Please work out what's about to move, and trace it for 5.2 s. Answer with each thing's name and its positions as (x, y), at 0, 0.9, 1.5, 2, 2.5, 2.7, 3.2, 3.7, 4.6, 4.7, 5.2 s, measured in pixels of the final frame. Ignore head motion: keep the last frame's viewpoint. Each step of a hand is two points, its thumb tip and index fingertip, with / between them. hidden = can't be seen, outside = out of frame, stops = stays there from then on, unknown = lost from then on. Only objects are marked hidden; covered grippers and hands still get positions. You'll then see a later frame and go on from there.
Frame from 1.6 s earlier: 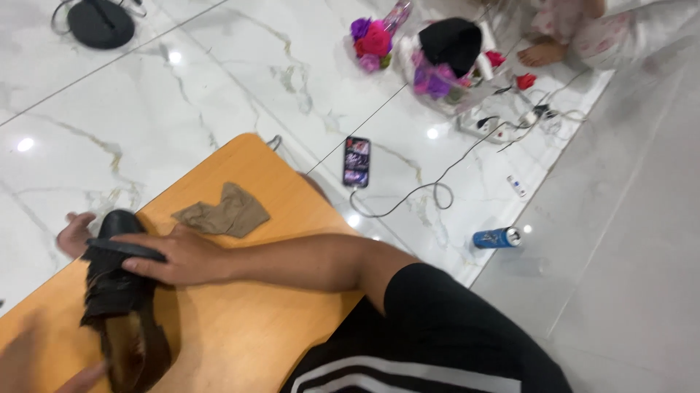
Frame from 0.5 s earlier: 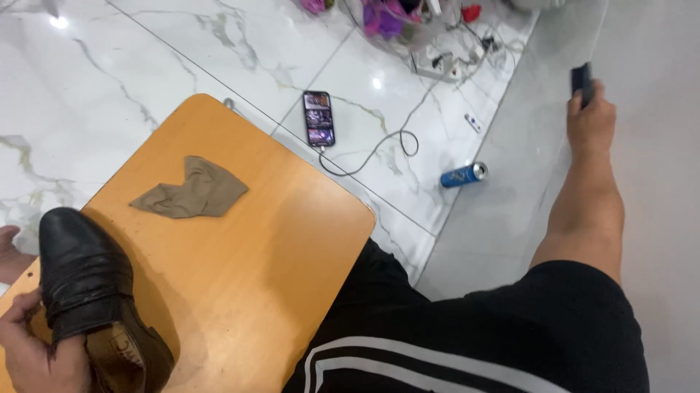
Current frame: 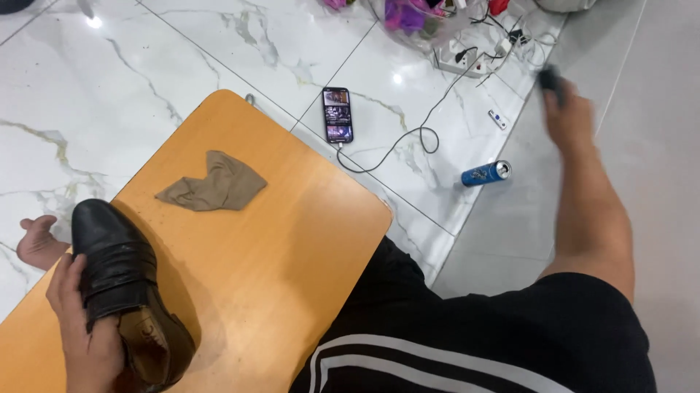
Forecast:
black leather shoe: (125, 295) (117, 296) (109, 296) (115, 304) (101, 282) (91, 295) (114, 303) (107, 318) (96, 306) (96, 308) (91, 311)
black oval shoe brush: (552, 85) (121, 258) (106, 271) (108, 285) (102, 276) (85, 262) (101, 268) (93, 303) (91, 273) (87, 256) (75, 282)
left hand: (108, 307)/(80, 262) (98, 315)/(77, 266) (92, 310)/(74, 266) (97, 315)/(77, 268) outside/(3, 231) (88, 320)/(43, 273) (97, 316)/(62, 263) (91, 328)/(52, 271) (87, 322)/(53, 272) (81, 321)/(50, 272) (88, 331)/(45, 264)
right hand: (546, 97)/(554, 80) (142, 279)/(108, 251) (129, 282)/(89, 254) (135, 292)/(97, 270) (129, 286)/(87, 266) (113, 276)/(75, 245) (126, 282)/(90, 252) (128, 309)/(81, 290) (121, 285)/(80, 255) (114, 270)/(80, 236) (108, 293)/(67, 262)

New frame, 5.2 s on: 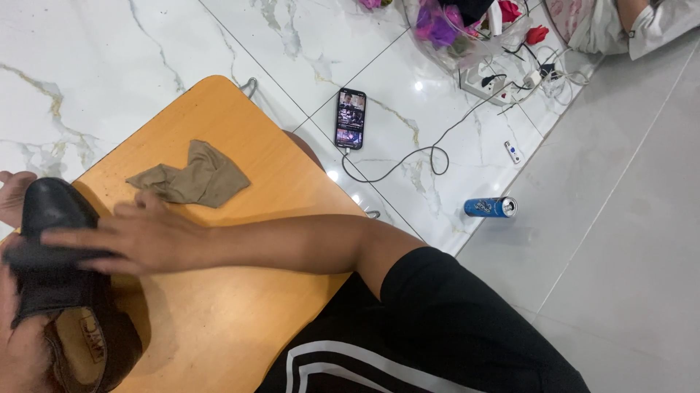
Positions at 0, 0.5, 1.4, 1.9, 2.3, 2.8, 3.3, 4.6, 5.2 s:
black leather shoe: (68, 289) (76, 302) (63, 320) (73, 322) (72, 315) (75, 297) (71, 297) (63, 306) (58, 311)
black oval shoe brush: (59, 255) (75, 289) (76, 257) (85, 275) (91, 245) (144, 242) (144, 242) (122, 260) (116, 256)
left hand: (61, 309)/(31, 233) (51, 325)/(30, 252) (49, 340)/(8, 270) (55, 342)/(19, 267) (60, 334)/(35, 274) (59, 314)/(32, 260) (53, 314)/(32, 256) (48, 330)/(17, 259) (41, 339)/(6, 270)
right hand: (92, 269)/(54, 233) (108, 295)/(62, 271) (98, 269)/(46, 244) (104, 284)/(51, 261) (111, 259)/(77, 230) (213, 282)/(185, 249) (250, 278)/(244, 256) (131, 272)/(87, 247) (114, 258)/(86, 249)

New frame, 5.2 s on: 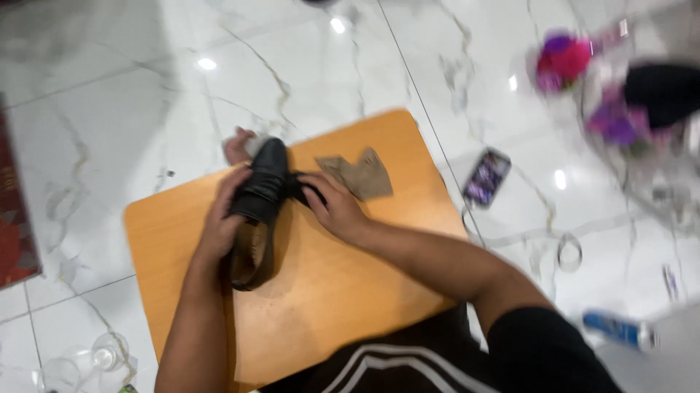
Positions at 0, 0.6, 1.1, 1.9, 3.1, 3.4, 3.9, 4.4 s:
black leather shoe: (258, 210) (269, 206) (273, 205) (271, 207) (247, 218) (258, 217) (270, 210) (265, 213)
black oval shoe brush: (306, 191) (314, 201) (309, 213) (285, 190) (255, 197) (268, 190) (266, 228) (275, 178)
left hand: (243, 221)/(251, 171) (260, 209)/(265, 175) (259, 212)/(268, 176) (265, 208)/(269, 183) (239, 218)/(228, 200) (252, 217)/(227, 209) (249, 205)/(239, 207) (252, 213)/(238, 201)
right hand: (307, 191)/(297, 177) (314, 180)/(312, 175) (296, 223)/(304, 196) (294, 202)/(278, 185) (263, 214)/(251, 179) (272, 206)/(266, 174) (260, 247)/(253, 216) (271, 191)/(272, 160)

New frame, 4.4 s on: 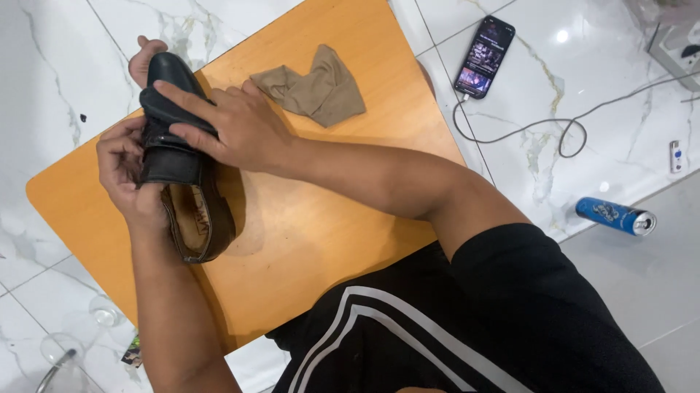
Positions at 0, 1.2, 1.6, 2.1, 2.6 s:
black leather shoe: (182, 162) (172, 157) (171, 158) (174, 173) (178, 182)
black oval shoe brush: (178, 112) (169, 105) (163, 148) (169, 113) (170, 162)
left hand: (162, 167)/(136, 154) (151, 162)/(130, 148) (144, 172)/(128, 151) (159, 177)/(134, 159) (160, 184)/(139, 161)
right hand: (178, 132)/(162, 85) (172, 124)/(154, 79) (170, 170)/(141, 125) (175, 130)/(145, 87) (177, 182)/(144, 138)

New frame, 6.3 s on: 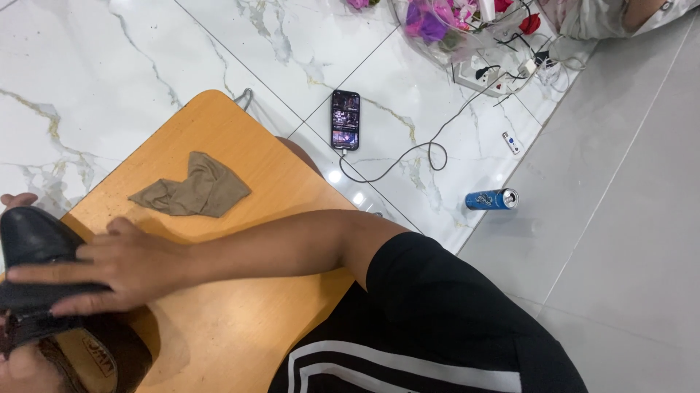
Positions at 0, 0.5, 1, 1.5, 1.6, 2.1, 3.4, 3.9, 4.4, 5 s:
black leather shoe: hidden (73, 310) (25, 350) (39, 325) (41, 324) (38, 324) (64, 314) (62, 314) (60, 315) (43, 340)
black oval shoe brush: (55, 293) (69, 281) (9, 298) (28, 315) (20, 277) (23, 319) (44, 270) (66, 319) (56, 278) (8, 304)
right hand: (69, 313)/(26, 270) (81, 305)/(47, 262) (25, 323)/outside (29, 332)/outside (32, 302)/outside (31, 332)/outside (48, 302)/(13, 261) (76, 331)/(35, 295) (72, 310)/(28, 270) (35, 331)/outside

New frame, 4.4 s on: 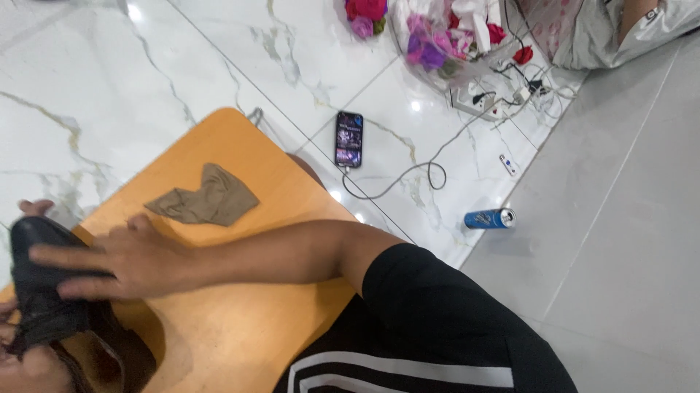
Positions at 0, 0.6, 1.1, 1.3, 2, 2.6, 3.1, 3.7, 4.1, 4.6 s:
black leather shoe: (63, 311) (48, 331) (46, 353) (45, 352) (31, 362) (30, 354) (39, 334) (42, 332) (37, 330) (20, 319)
black oval shoe brush: (63, 273) (22, 292) (29, 303) (24, 316) (12, 334) (23, 323) (24, 295) (36, 285) (30, 310) (27, 288)
left hand: (34, 319)/(11, 305) (30, 345)/(4, 335) outside outside outside outside outside outside outside outside
right hand: (77, 303)/(38, 264) (44, 318)/outside (36, 319)/outside (31, 327)/outside (36, 341)/outside (31, 337)/outside (47, 318)/outside (43, 317)/(10, 275) (42, 327)/(0, 287) (39, 320)/(4, 275)

